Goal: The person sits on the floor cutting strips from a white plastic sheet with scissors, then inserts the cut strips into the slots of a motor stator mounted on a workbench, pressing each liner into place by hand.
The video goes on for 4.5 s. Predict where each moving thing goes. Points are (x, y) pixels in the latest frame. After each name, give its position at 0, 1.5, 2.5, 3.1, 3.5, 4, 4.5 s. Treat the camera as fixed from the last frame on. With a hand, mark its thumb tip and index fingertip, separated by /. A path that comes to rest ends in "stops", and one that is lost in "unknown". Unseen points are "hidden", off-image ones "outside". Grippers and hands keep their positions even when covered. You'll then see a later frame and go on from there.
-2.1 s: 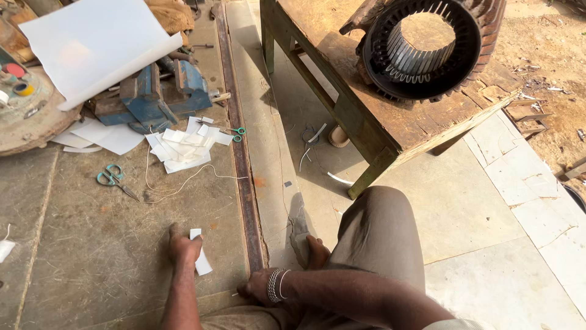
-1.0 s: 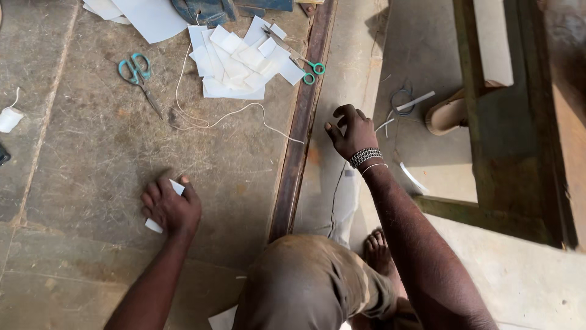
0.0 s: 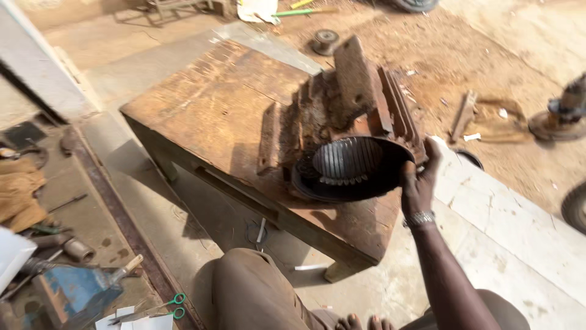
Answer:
rusty motor stator: (346, 133) (324, 95) (255, 117) (339, 108) (357, 112) (352, 114) (351, 109)
white plastic strip: hidden (275, 177) (195, 182) (292, 81) (332, 100) (333, 98) (313, 113)
left hand: (176, 294)/(150, 297) (283, 123)/(257, 125) (204, 132)/(194, 125) (325, 84)/(301, 54) (367, 106)/(344, 77) (366, 109)/(348, 78) (338, 122)/(331, 83)
right hand: (408, 163)/(430, 142) (376, 106)/(387, 89) (308, 163)/(336, 143) (400, 99)/(407, 87) (419, 122)/(424, 112) (413, 126)/(423, 111) (419, 124)/(423, 109)

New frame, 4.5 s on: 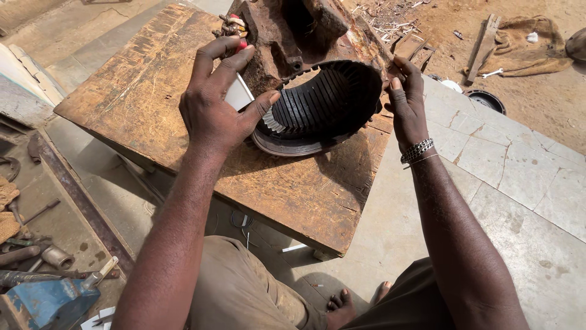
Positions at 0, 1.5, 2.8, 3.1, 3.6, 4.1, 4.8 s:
small green-handled scissors: (103, 320) (103, 320) hidden hidden outside hidden hidden
white plastic strip: (239, 93) outside hidden hidden hidden hidden hidden
bunch of white plastic strips: (99, 321) (99, 321) outside outside outside outside outside
left hand: (276, 98)/(251, 51) outside outside outside outside outside outside

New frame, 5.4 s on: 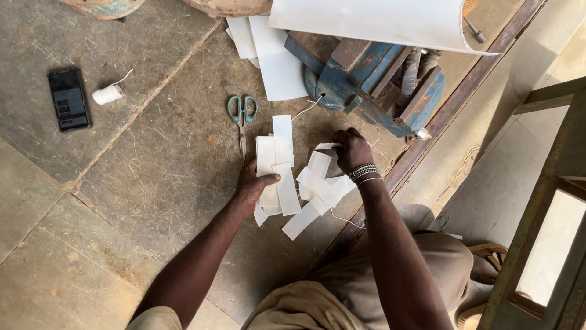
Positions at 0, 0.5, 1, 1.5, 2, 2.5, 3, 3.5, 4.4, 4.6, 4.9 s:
bunch of white plastic strips: (275, 170) (274, 166) (274, 165) (271, 162) (270, 164) (310, 179) outside outside outside outside outside
bunch of white plastic strips: (319, 182) (314, 193) (341, 179) (300, 224) (334, 164) (436, 213) outside outside outside stops
left hand: (279, 179)/(274, 163) (276, 177)/(273, 161) (277, 176)/(272, 160) (272, 173)/(270, 157) (272, 173)/(269, 156) (308, 186)/(314, 164) outside outside outside outside outside
right hand: (329, 150)/(329, 141) (323, 185)/(309, 167) (343, 185)/(345, 164) (311, 219)/(301, 209) (335, 162)/(351, 137) (441, 221)/(455, 209) outside outside outside outside outside

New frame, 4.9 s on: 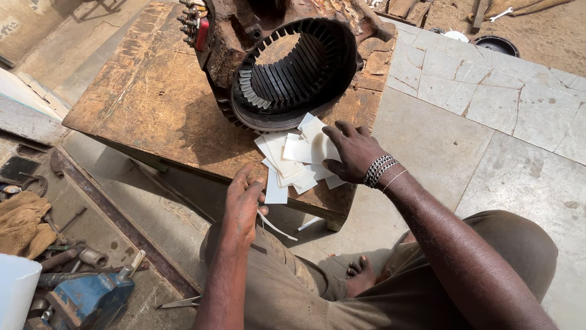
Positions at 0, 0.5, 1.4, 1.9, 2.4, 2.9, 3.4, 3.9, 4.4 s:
white plastic strip: (275, 226) (273, 177) (289, 229) (333, 145) (334, 142) (314, 113) stops
left hand: (261, 180)/(254, 165) (258, 160)/(248, 136) (268, 245)/(265, 235) (325, 148)/(333, 136) (318, 142)/(325, 134) (315, 143)/(323, 141) (321, 144)/(327, 132) (319, 135)/(322, 123) (294, 112)/(321, 115)
right hand: (325, 168)/(326, 127) (292, 213)/(287, 173) (304, 253)/(273, 206) (338, 163)/(329, 125) (329, 153)/(331, 130) (304, 108)/(312, 100) (305, 102)/(312, 101) (305, 116)/(311, 108) (311, 130)/(323, 127)

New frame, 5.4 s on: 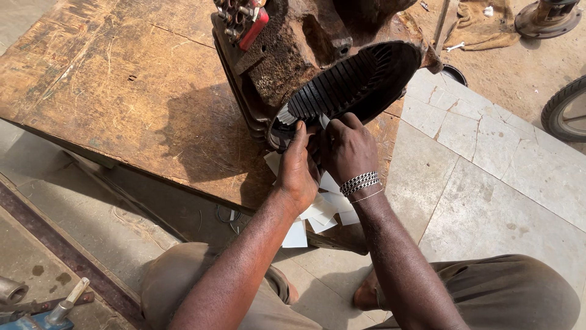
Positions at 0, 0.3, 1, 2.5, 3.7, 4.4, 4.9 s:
white plastic strip: hidden hidden hidden hidden (345, 144) (331, 136) (324, 134)
left hand: (297, 125)/(322, 125) (297, 125)/(324, 125) (297, 126)/(319, 127) (292, 125)/(311, 125) (342, 157)/(349, 145) (327, 144)/(331, 133) (315, 135)/(340, 134)
right hand: (319, 134)/(331, 135) (320, 135)/(329, 132) (326, 141)/(325, 126) (354, 146)/(350, 129) (350, 140)/(344, 133) (339, 139)/(348, 124) (327, 121)/(335, 114)

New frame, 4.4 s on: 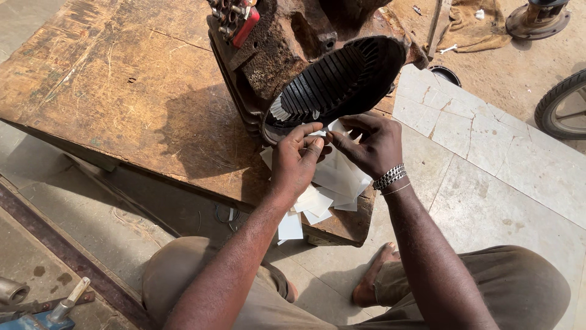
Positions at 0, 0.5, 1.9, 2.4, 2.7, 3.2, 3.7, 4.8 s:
white plastic strip: (325, 133) (319, 131) (330, 128) (328, 123) (326, 120) (322, 115) (324, 116) (322, 122)
left hand: (321, 141)/(325, 130) (309, 133)/(335, 132) (292, 114)/(334, 115) (285, 116)/(330, 120) (283, 118)/(324, 121) (282, 118)/(323, 121) (282, 115)/(324, 119) (282, 115)/(316, 121)
right hand: (333, 136)/(341, 121) (321, 119)/(328, 112) (326, 131)/(333, 123) (323, 130)/(336, 130) (320, 125)/(329, 124) (321, 127)/(327, 125) (326, 153)/(327, 125) (324, 157)/(324, 120)

